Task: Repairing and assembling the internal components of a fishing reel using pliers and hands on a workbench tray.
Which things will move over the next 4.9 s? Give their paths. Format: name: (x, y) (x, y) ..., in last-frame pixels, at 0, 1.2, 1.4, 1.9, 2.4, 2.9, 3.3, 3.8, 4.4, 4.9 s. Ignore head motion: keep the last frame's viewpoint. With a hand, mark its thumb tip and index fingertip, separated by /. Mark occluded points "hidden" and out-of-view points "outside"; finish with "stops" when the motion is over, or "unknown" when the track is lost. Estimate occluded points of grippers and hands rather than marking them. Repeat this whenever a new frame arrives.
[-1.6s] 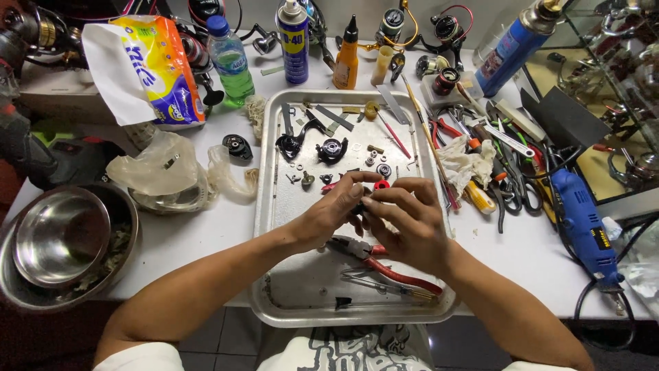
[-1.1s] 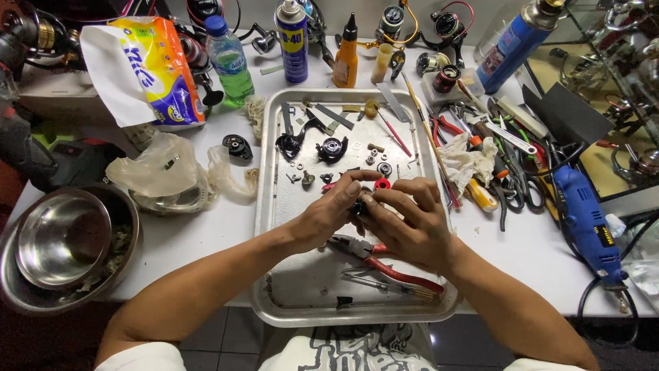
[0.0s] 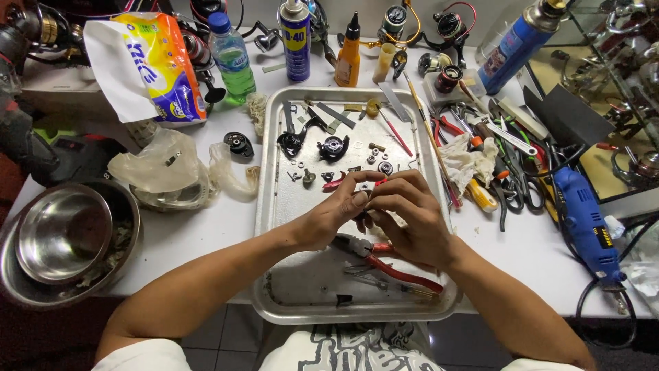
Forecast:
left hand: (366, 193)/(385, 176) (350, 179)/(381, 175) (357, 191)/(380, 175) (353, 181)/(384, 176) (364, 192)/(386, 179) (353, 177)/(383, 172) (353, 174)/(385, 173) (362, 188)/(386, 172) (359, 186)/(384, 171) (354, 178)/(384, 170)
right hand: (372, 210)/(364, 207) (369, 211)/(365, 207) (367, 211)/(360, 205) (371, 210)/(366, 205) (371, 204)/(366, 205) (364, 206)/(364, 188) (367, 212)/(363, 202) stops

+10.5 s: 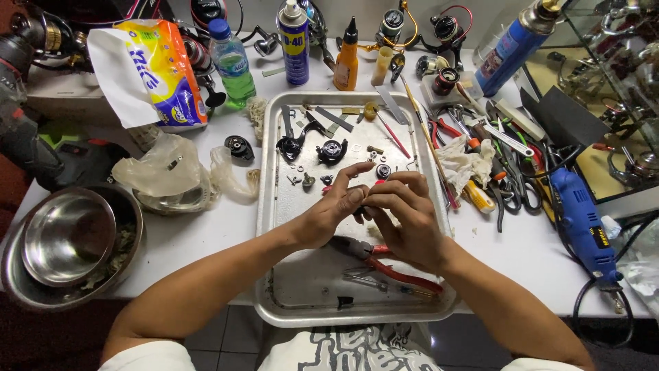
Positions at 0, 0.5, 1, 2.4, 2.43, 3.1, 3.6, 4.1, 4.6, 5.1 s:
left hand: (359, 192)/(371, 169) (353, 185)/(368, 165) (351, 178)/(369, 167) (353, 177)/(377, 173) (352, 177)/(376, 173) (355, 183)/(381, 171) (358, 190)/(376, 172) (351, 178)/(372, 169) (352, 181)/(375, 172) (358, 188)/(378, 172)

